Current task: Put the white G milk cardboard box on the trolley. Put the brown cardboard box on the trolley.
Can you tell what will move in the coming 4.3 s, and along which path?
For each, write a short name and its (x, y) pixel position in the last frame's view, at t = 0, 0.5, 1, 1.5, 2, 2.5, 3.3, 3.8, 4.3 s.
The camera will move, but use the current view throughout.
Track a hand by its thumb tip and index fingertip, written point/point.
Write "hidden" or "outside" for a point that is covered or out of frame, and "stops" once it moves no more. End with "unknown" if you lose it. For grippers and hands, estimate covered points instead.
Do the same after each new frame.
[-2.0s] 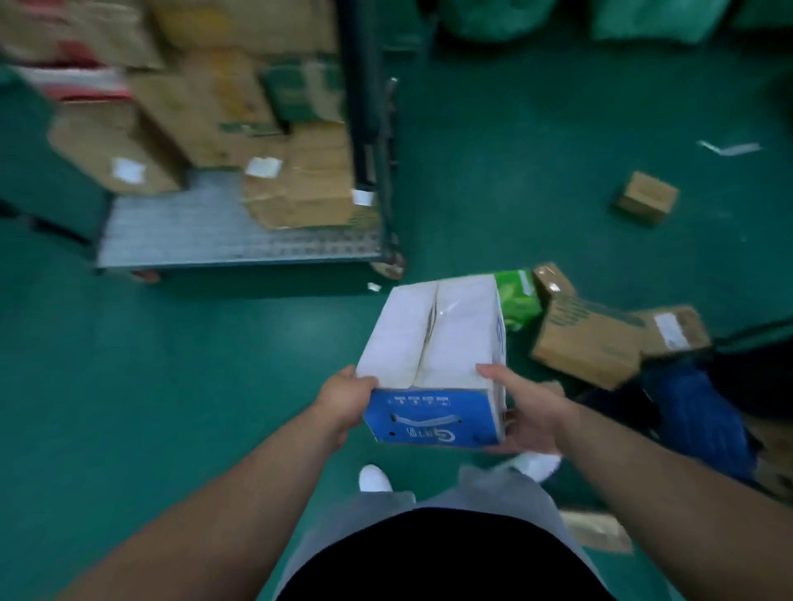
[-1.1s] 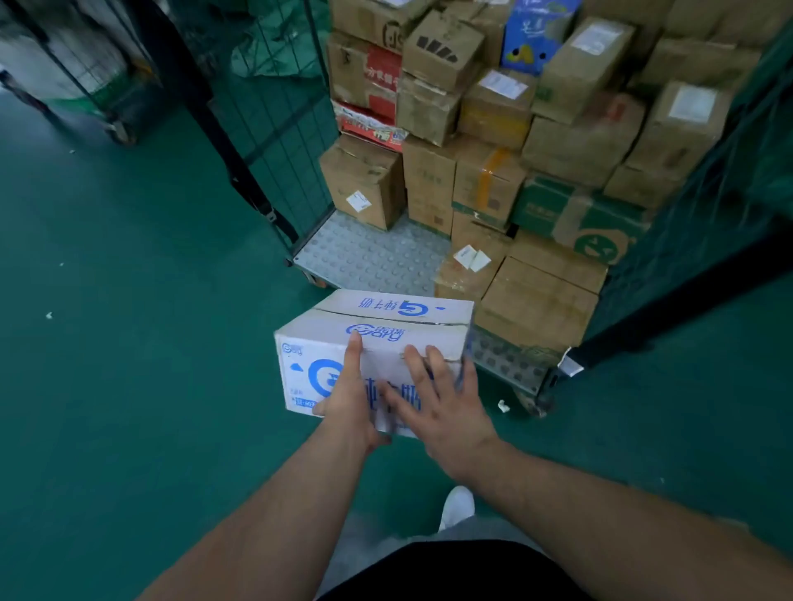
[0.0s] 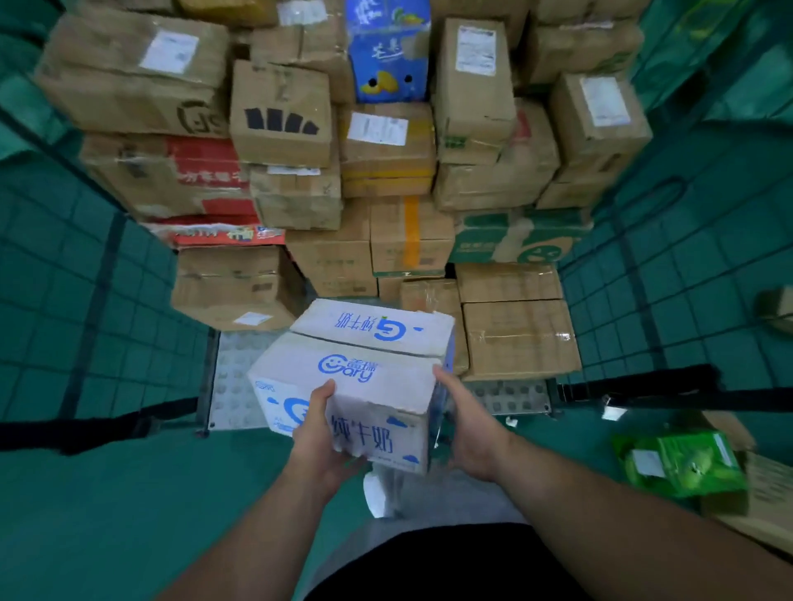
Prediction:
white and blue G milk box: (356, 382) (419, 373) (446, 338) (437, 315) (433, 309) (445, 318) stops
left hand: (340, 383)/(347, 401) (366, 332)/(375, 347) (431, 301)/(431, 312) (416, 293)/(420, 285) (427, 284)/(416, 295) (432, 358)/(433, 366) outside outside outside
right hand: (426, 366)/(421, 384) (453, 339)/(447, 366) (419, 327)/(476, 296) (414, 300)/(464, 284) (442, 307)/(470, 282) (487, 404)/(483, 411) outside outside outside

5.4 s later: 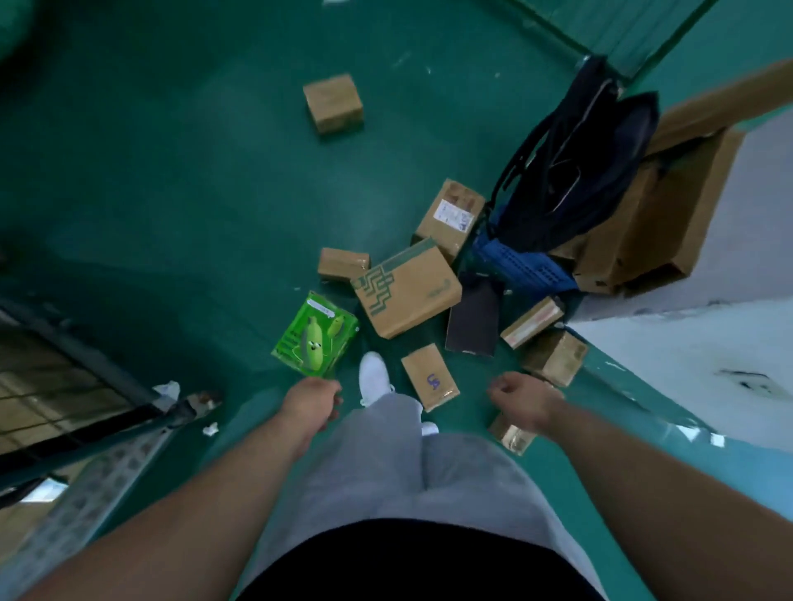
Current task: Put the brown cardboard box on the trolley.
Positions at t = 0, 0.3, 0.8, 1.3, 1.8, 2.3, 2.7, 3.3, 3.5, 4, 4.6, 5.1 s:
brown cardboard box with green pattern: (406, 289) (406, 289) (404, 286) (426, 309) (438, 413) outside outside outside outside outside outside outside
left hand: (335, 387)/(341, 392) (354, 341)/(357, 348) (378, 331)/(382, 329) (397, 352)/(384, 339) (396, 515)/(357, 476) outside outside outside outside outside outside outside
right hand: (489, 388)/(490, 393) (446, 347)/(448, 350) (454, 285)/(462, 273) (474, 307)/(477, 297) (504, 385)/(493, 352) outside outside outside outside outside outside outside

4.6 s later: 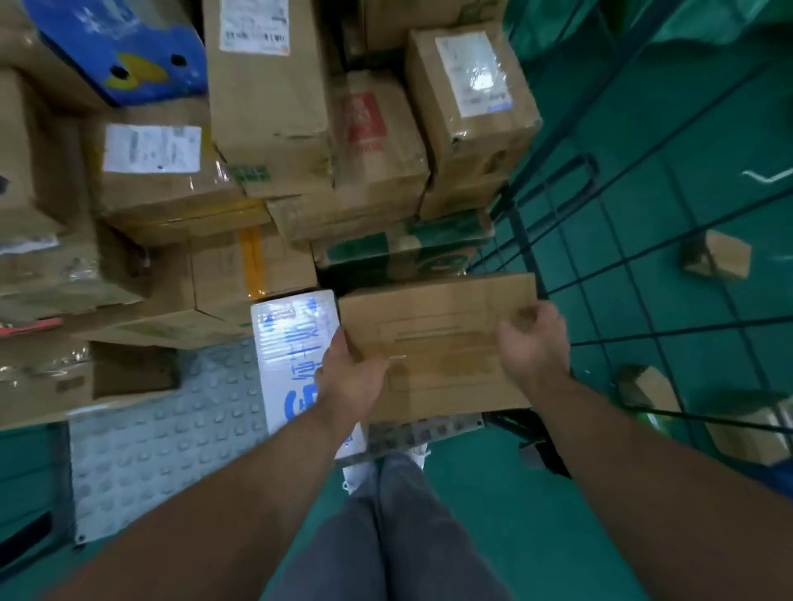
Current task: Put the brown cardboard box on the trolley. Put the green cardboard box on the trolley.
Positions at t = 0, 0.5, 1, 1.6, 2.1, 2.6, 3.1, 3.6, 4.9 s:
brown cardboard box with green pattern: (440, 347) (427, 307) (424, 299) (426, 307) stops
green box with cartoon fruit: (617, 435) (617, 435) (617, 435) (617, 435) (617, 435) (617, 435) (617, 435) (617, 435) (683, 575)
left hand: (392, 358)/(365, 325) (365, 345)/(285, 326) (348, 340)/(278, 329) (355, 414)/(324, 389) outside outside outside (790, 534)/(775, 536) (692, 559)/(720, 592)
right hand: (498, 315)/(520, 309) (458, 312)/(465, 285) (438, 332)/(462, 282) (478, 481)/(472, 489) outside outside outside outside (765, 573)/(756, 588)

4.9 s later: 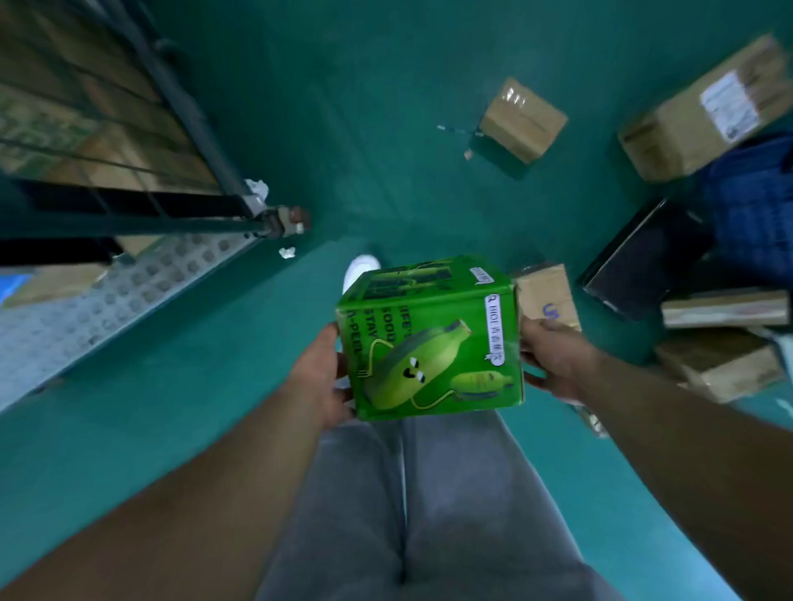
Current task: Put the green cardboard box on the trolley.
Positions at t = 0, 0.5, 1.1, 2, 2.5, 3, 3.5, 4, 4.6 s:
green box with cartoon fruit: (430, 338) (215, 500) outside outside outside outside outside outside outside
left hand: (347, 321)/(371, 351) outside/(87, 574) outside outside outside outside outside outside outside
right hand: (497, 311)/(502, 332) outside/(289, 408) outside outside outside outside outside outside/(30, 178) outside

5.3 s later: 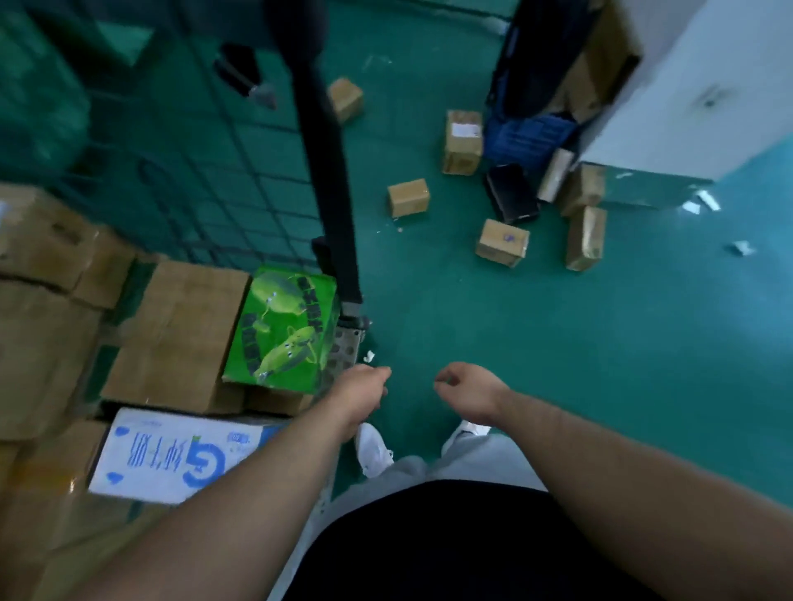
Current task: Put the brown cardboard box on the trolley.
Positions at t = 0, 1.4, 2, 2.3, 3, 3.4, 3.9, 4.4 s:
brown JDL box with red print: (585, 238) (585, 238) (585, 238) (585, 238) (585, 238) (594, 233) (655, 177) (677, 164)
left hand: (385, 368)/(388, 381) (680, 191)/(674, 201) (738, 140)/(734, 147) (688, 159)/(686, 166) (594, 248)/(584, 249) (617, 225)/(607, 242) (666, 146)/(665, 157) (710, 145)/(706, 153)
right hand: (439, 383)/(436, 383) (757, 249)/(741, 258) (792, 183)/(777, 193) (753, 189)/(742, 201) (608, 257)/(609, 255) (614, 232)/(606, 231) (698, 147)/(697, 158) (742, 102)/(725, 126)

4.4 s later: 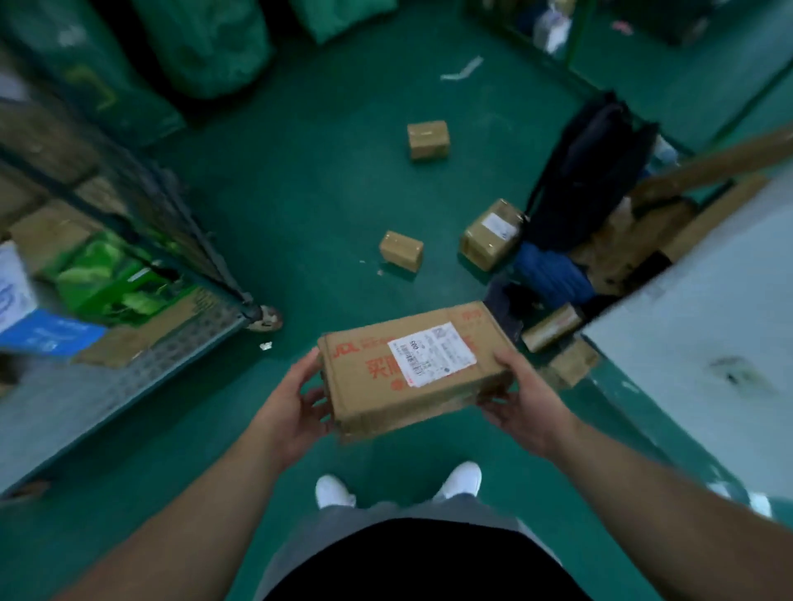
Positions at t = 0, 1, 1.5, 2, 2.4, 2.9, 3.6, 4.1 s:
brown JDL box with red print: (418, 368) outside outside outside outside outside outside outside
left hand: (324, 355)/(346, 364) outside outside outside outside outside outside outside
right hand: (493, 354)/(482, 369) outside/(33, 412) outside outside outside outside outside outside

